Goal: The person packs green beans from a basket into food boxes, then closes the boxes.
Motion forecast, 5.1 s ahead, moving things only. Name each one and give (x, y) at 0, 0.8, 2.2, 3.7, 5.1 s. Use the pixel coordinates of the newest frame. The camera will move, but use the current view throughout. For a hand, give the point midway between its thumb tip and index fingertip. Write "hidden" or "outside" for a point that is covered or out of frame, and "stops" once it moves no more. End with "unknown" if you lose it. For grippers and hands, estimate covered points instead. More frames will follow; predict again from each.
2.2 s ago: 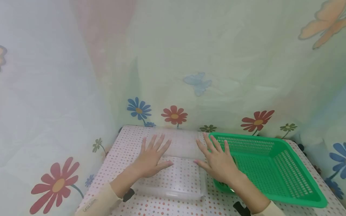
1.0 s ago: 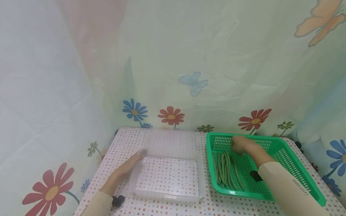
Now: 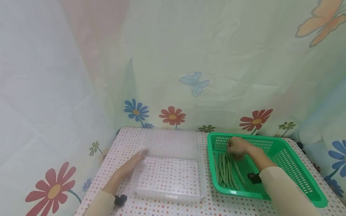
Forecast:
green bean: (238, 170) (203, 145) (159, 173) stops
right hand: (236, 152) (208, 127) (166, 156) (171, 155) (219, 134)

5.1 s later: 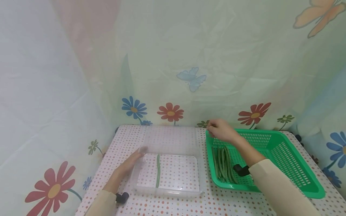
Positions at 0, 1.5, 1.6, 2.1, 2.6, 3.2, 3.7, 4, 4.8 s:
green bean: hidden hidden hidden hidden hidden (219, 163) (221, 157) (219, 153) (200, 146)
right hand: (217, 130) (225, 145) (225, 146) (226, 147) (224, 145) (222, 150) (219, 135) (217, 130) (200, 124)

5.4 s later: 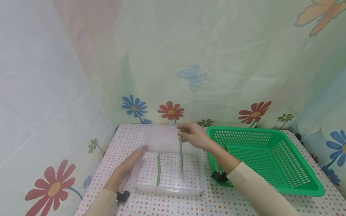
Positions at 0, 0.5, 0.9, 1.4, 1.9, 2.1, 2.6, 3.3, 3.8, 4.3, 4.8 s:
green bean: (181, 153) (171, 161) (165, 167) (164, 169) (163, 170) (164, 170) (162, 169) (166, 170) stops
right hand: (185, 132) (176, 142) (172, 146) (170, 149) (169, 154) (169, 155) (170, 154) (172, 152) (179, 144) (191, 132) (203, 126)

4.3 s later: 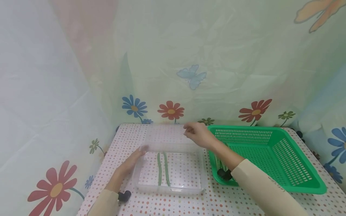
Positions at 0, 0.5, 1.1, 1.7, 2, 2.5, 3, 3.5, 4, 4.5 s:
green bean: hidden hidden hidden hidden hidden (227, 162) (229, 163) (228, 156) (226, 146) (216, 141)
right hand: (191, 131) (203, 125) (220, 130) (231, 139) (232, 140) (236, 145) (235, 145) (233, 137) (228, 123) (219, 117)

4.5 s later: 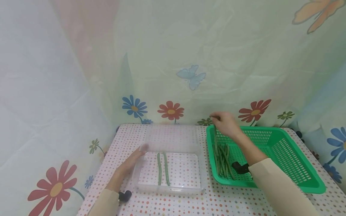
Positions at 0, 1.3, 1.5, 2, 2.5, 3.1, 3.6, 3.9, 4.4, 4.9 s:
green bean: (216, 141) (179, 152) (176, 159) (173, 168) stops
right hand: (218, 117) (184, 134) (181, 140) (176, 150) (175, 152) (177, 148) (186, 136) (200, 125) (217, 130) (227, 134)

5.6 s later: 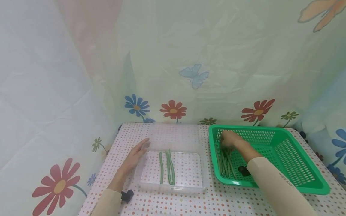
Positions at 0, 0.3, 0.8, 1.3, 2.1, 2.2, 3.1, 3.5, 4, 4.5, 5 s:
green bean: hidden hidden (231, 160) (227, 152) (212, 147) (210, 147) (184, 159) (178, 163) (180, 168) (176, 169) (175, 168)
right hand: (228, 146) (229, 145) (232, 140) (227, 131) (211, 123) (209, 124) (188, 138) (185, 145) (184, 152) stops

